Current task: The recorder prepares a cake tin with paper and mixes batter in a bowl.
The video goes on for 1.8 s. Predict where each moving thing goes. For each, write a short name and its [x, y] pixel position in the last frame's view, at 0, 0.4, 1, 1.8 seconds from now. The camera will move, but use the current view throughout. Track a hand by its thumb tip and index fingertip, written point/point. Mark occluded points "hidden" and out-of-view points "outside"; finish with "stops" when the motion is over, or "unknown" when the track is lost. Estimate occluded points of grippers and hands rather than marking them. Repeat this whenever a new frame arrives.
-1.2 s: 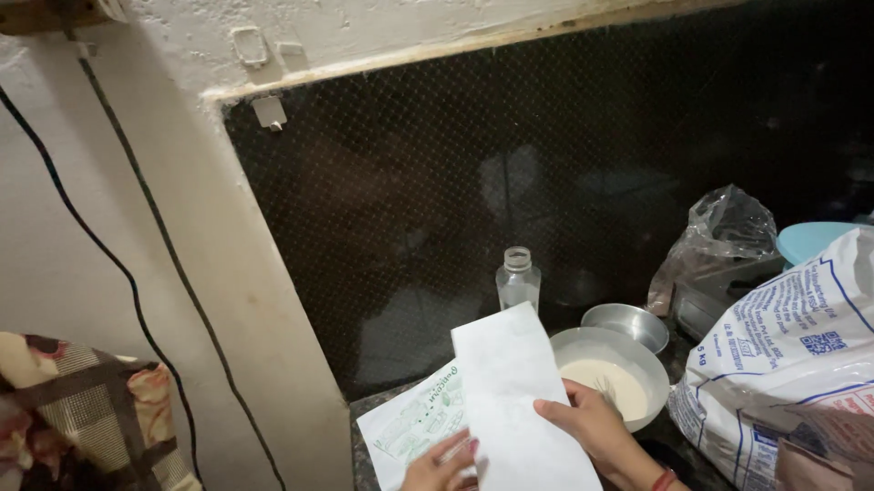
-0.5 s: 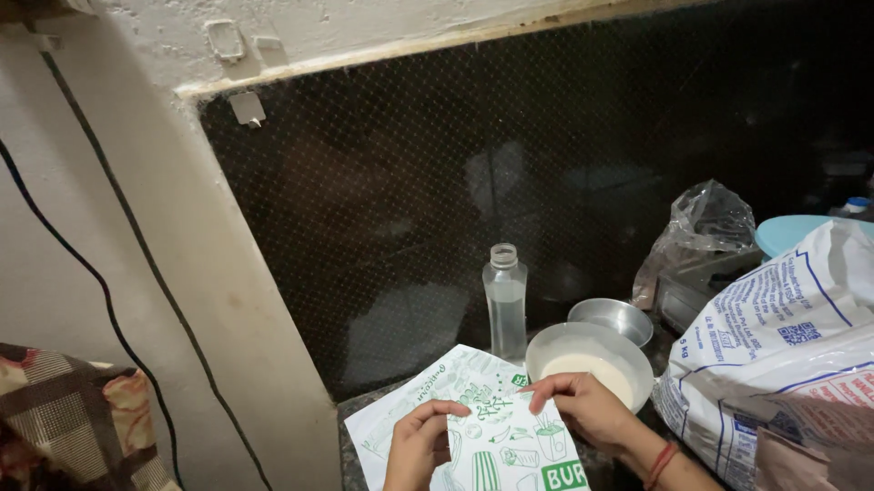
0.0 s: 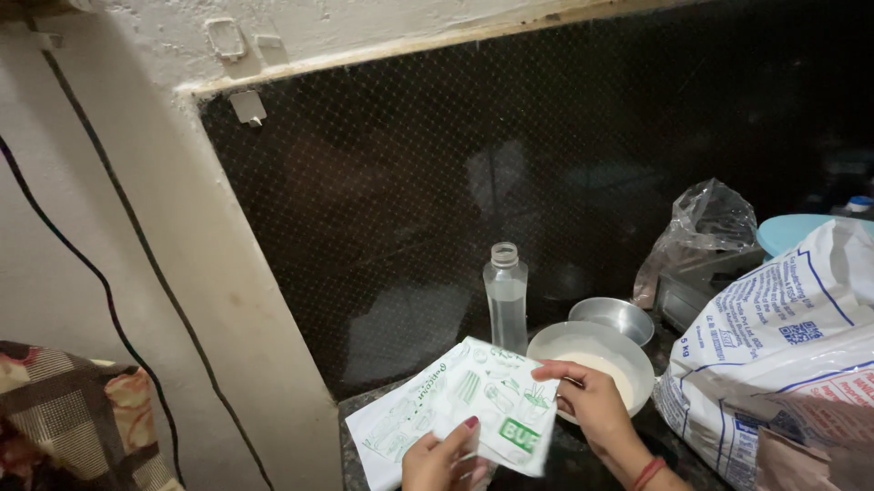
folded green-printed baking paper: [498, 405] [504, 417] [508, 427] [504, 440]
left hand: [470, 423]/[468, 424] [470, 428]/[465, 410] [465, 424]/[445, 404] [455, 433]/[431, 398]
right hand: [552, 385]/[536, 376] [564, 372]/[542, 377] [536, 395]/[525, 388] [538, 405]/[536, 408]

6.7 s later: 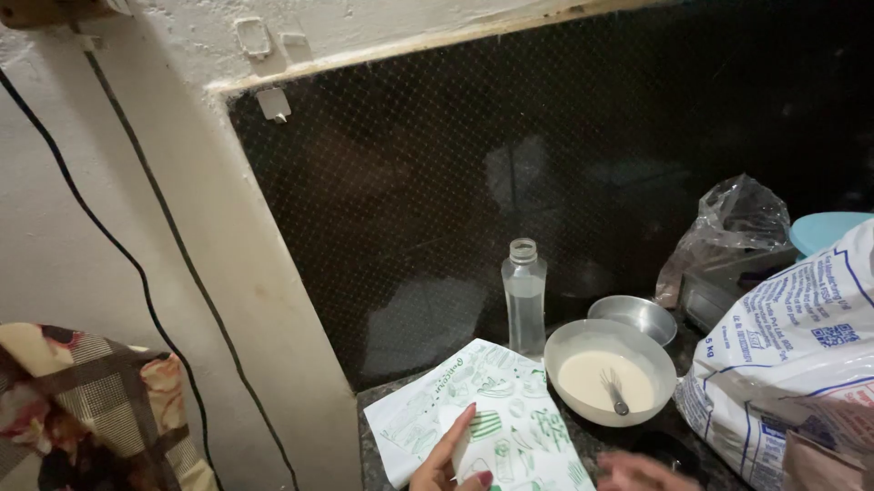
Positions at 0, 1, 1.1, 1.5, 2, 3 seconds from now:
folded green-printed baking paper: [515, 447] [541, 468] [540, 466] [546, 462] [539, 467] [523, 462]
left hand: [480, 471]/[474, 410] [479, 468]/[492, 456] [480, 468]/[494, 452] [478, 476]/[491, 449] [471, 469]/[484, 452] [484, 455]/[478, 431]
right hand: [620, 459]/[610, 457] [575, 447]/[561, 435] [574, 437]/[559, 433] [578, 425]/[567, 428] [580, 428]/[565, 433] [549, 436]/[522, 414]

